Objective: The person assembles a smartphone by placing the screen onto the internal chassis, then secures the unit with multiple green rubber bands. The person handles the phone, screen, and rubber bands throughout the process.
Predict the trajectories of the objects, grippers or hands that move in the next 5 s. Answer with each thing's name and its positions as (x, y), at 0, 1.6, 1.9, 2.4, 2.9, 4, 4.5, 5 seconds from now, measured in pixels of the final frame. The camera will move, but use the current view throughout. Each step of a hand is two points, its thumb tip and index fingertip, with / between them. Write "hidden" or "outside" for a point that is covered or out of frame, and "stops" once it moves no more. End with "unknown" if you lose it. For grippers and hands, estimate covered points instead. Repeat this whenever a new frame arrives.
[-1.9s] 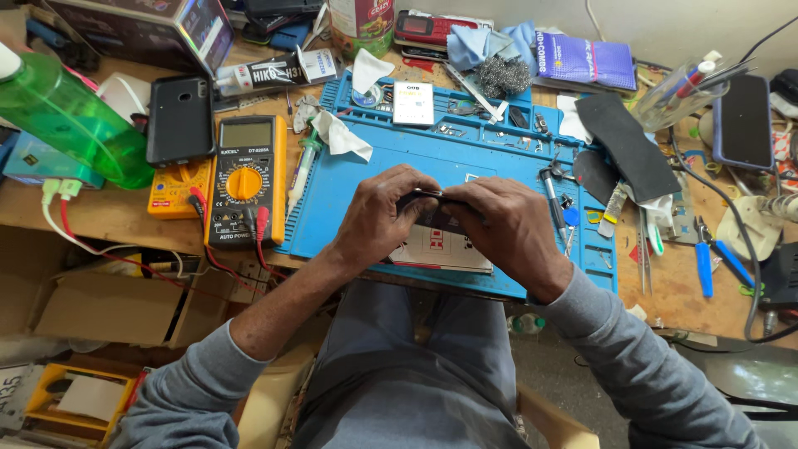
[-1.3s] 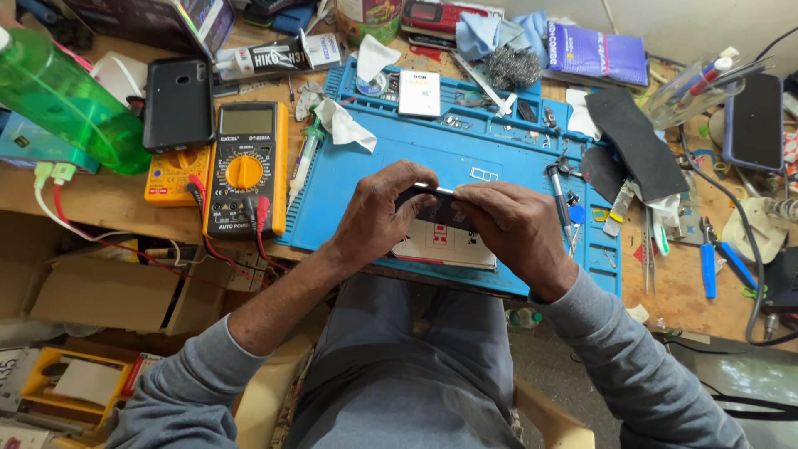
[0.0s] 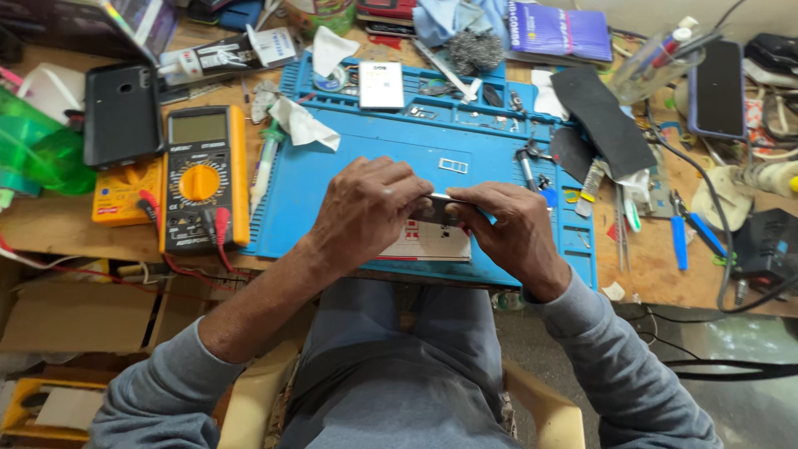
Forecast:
smartphone with printed screen film: (430, 208) (428, 208) (391, 162) (395, 174) (410, 171) (448, 190) (402, 178) (408, 201)
small SIM card tray: (454, 166) (454, 166) (454, 166) (454, 166) (454, 166) (454, 166) (454, 166) (455, 146)
left hand: (422, 206)/(421, 195) (409, 204)/(405, 171) (389, 167)/(392, 152) (398, 168)/(394, 154) (398, 181)/(398, 163) (439, 173)/(441, 155) (390, 186)/(390, 167) (409, 203)/(408, 189)
right hand: (452, 212)/(452, 192) (455, 221)/(458, 195) (421, 204)/(428, 185) (425, 199)/(435, 165) (447, 207)/(457, 181) (473, 178)/(478, 153) (471, 159)/(471, 143) (462, 164)/(460, 134)

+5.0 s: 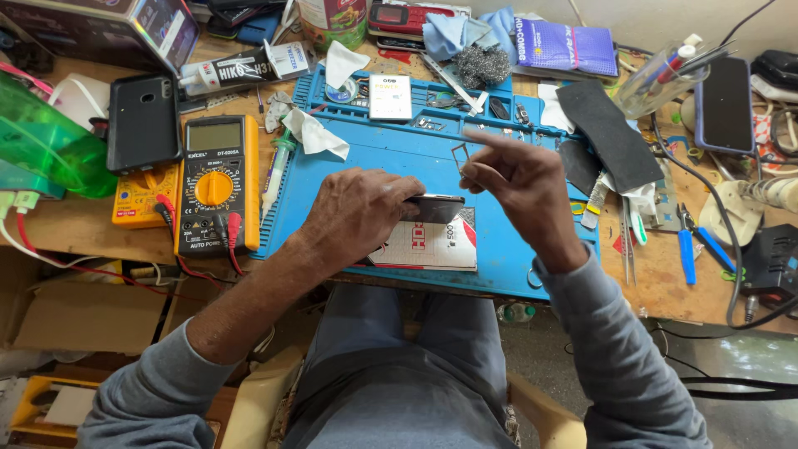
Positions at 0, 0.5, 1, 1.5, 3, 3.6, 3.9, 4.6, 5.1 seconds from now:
smartphone with printed screen film: (414, 207) (416, 206) (419, 208) (411, 174) (391, 182) (407, 163) (420, 173) (437, 223) (441, 183)
small SIM card tray: (461, 156) (449, 183) hidden hidden hidden hidden hidden hidden hidden
left hand: (414, 209)/(415, 195) (414, 207)/(416, 193) (412, 203)/(416, 193) (398, 152)/(402, 141) (369, 169)/(392, 152) (398, 184)/(404, 154) (406, 189)/(416, 162) (419, 185)/(437, 187) (420, 148)/(435, 138)
right hand: (467, 172)/(466, 143) (454, 184)/(461, 174) (446, 206)/(444, 187) (439, 214)/(440, 187) (423, 225)/(426, 201) (434, 226)/(443, 199) (437, 216)/(438, 197) (463, 177)/(460, 183) (463, 179)/(470, 161)

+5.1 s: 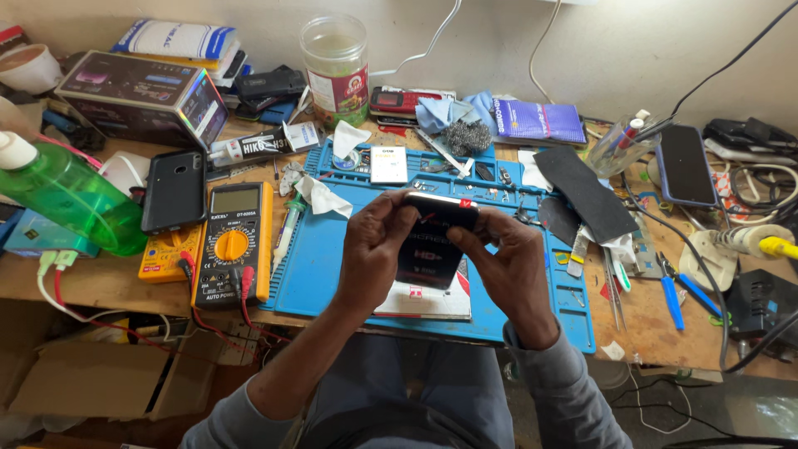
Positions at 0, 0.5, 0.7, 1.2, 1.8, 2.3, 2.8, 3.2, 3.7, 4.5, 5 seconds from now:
smartphone with printed screen film: (433, 242) (427, 251) (418, 239) (413, 272) (419, 266) (418, 269) (425, 283) (425, 292) (382, 258) (373, 243) (373, 247)
left hand: (413, 213)/(426, 205) (413, 225)/(421, 218) (378, 207)/(385, 197) (352, 290)/(373, 272) (372, 296)/(384, 267) (381, 294)/(391, 258) (397, 278)/(394, 252) (369, 249)/(401, 243) (355, 264)/(378, 253) (357, 227)/(371, 230) (359, 231)/(374, 231)
right hand: (451, 238)/(456, 223) (448, 239)/(448, 220) (431, 263)/(446, 221) (453, 287)/(436, 263) (413, 335)/(416, 270) (442, 305)/(445, 257) (449, 286)/(446, 251) (458, 281)/(451, 282) (409, 298)/(409, 275) (349, 64)/(364, 61) (338, 51)/(327, 56)

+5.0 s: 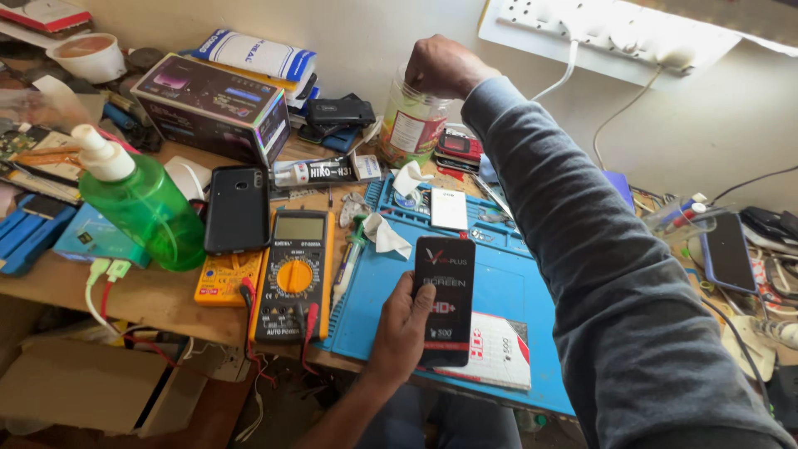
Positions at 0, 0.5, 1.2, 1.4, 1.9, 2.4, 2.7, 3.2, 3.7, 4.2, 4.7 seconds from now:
smartphone with printed screen film: (443, 302) (453, 310) (490, 346) (487, 342) (451, 299) (458, 289) (472, 289) (382, 196) (359, 240) (372, 260) (368, 259)
thin green rubber band: hidden (478, 176) (466, 255) (468, 260) (433, 295) (427, 273) (436, 279) (453, 335) (434, 232) stops
left hand: (432, 284)/(443, 284) (451, 292)/(457, 279) (504, 316)/(505, 279) (501, 310)/(499, 290) (445, 253)/(446, 237) (451, 251)/(447, 221) (476, 304)/(483, 286) (400, 213)/(393, 198) (367, 243)/(367, 230) (379, 266)/(372, 247) (374, 267)/(366, 250)
right hand: (419, 83)/(405, 86) (492, 178)/(487, 175) (518, 280)/(509, 274) (521, 292)/(518, 280) (463, 412)/(469, 392) (464, 354)/(467, 356) (464, 355)/(464, 357) (533, 440)/(535, 414) (492, 268)/(484, 247) (426, 55)/(415, 57) (422, 102)/(418, 103)

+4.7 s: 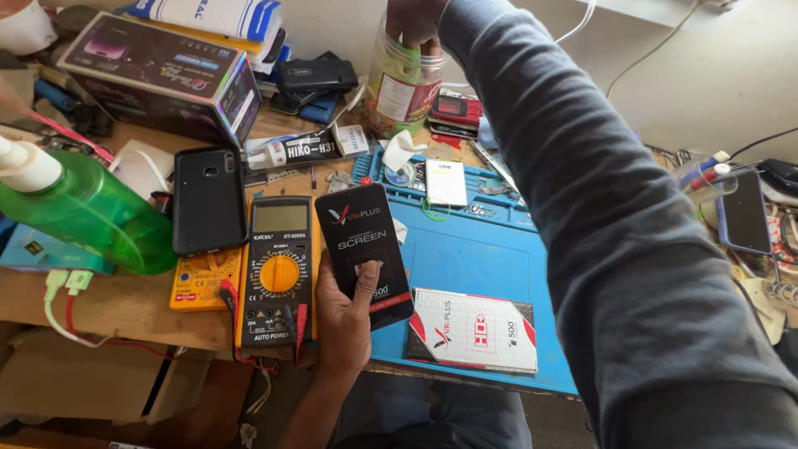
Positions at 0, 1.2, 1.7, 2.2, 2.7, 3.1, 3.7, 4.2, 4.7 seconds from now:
smartphone with printed screen film: (365, 256) (417, 276) (468, 310) (426, 263) (425, 254) (448, 280) (447, 287) (442, 289) (454, 295)
bright green rubber band: hidden (434, 151) (474, 243) (444, 277) (434, 298) (458, 302) (437, 287) (434, 287) (448, 292)
bright green rubber band: hidden (435, 159) (481, 255) (448, 286) (438, 305) (463, 307) (441, 292) (438, 291) (452, 296)
left hand: (372, 265)/(363, 244) (424, 287)/(408, 247) (475, 304)/(449, 216) (433, 254)/(410, 202) (421, 246)/(398, 194) (444, 271)/(419, 213) (432, 287)/(425, 229) (433, 293)/(425, 234) (449, 297)/(439, 244)
right hand: (416, 67)/(412, 68) (455, 154)/(458, 146) (498, 264)/(492, 250) (479, 366)/(492, 358) (518, 438)/(505, 427) (567, 432)/(537, 397) (522, 339)/(507, 338) (504, 341)/(492, 337) (492, 358)/(478, 340)

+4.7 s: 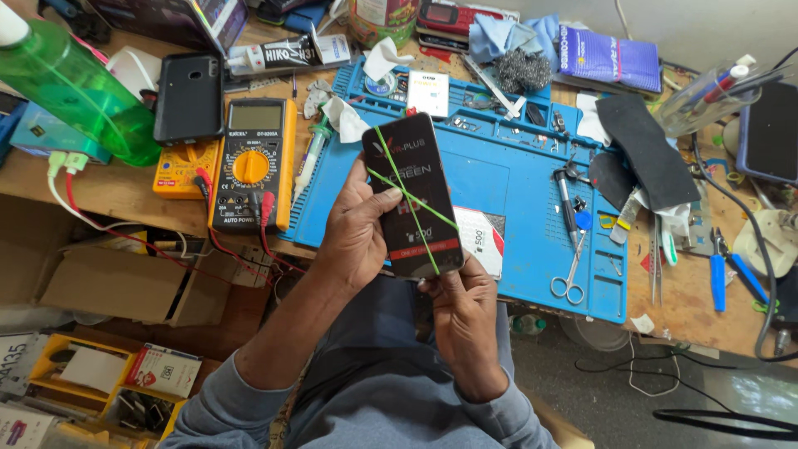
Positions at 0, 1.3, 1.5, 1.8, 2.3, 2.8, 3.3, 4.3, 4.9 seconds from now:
smartphone with printed screen film: (413, 197) (401, 186) (409, 193) (405, 193) (388, 182) (414, 200) (424, 213) (434, 226) (427, 230)
bright green rubber band: (407, 195) (368, 144) (384, 153) (460, 132) (479, 179) (511, 111) (467, 136) (489, 157) (471, 176)
bright green rubber band: (408, 196) (359, 152) (375, 159) (453, 131) (479, 195) stops
left hand: (401, 193)/(399, 145) (387, 168)/(378, 129) (402, 172)/(395, 132) (399, 176)/(395, 136) (391, 155)/(401, 137) (414, 150)/(420, 136) (436, 168)/(418, 123) (464, 186)/(471, 150) (462, 194)/(464, 167)
right hand: (450, 262)/(440, 247) (430, 188)/(432, 169) (400, 149)/(408, 142) (465, 132)/(463, 130) (491, 174)/(492, 166) (512, 125)/(514, 116) (501, 149)/(511, 137) (508, 165)/(510, 149) (479, 187)/(479, 175)

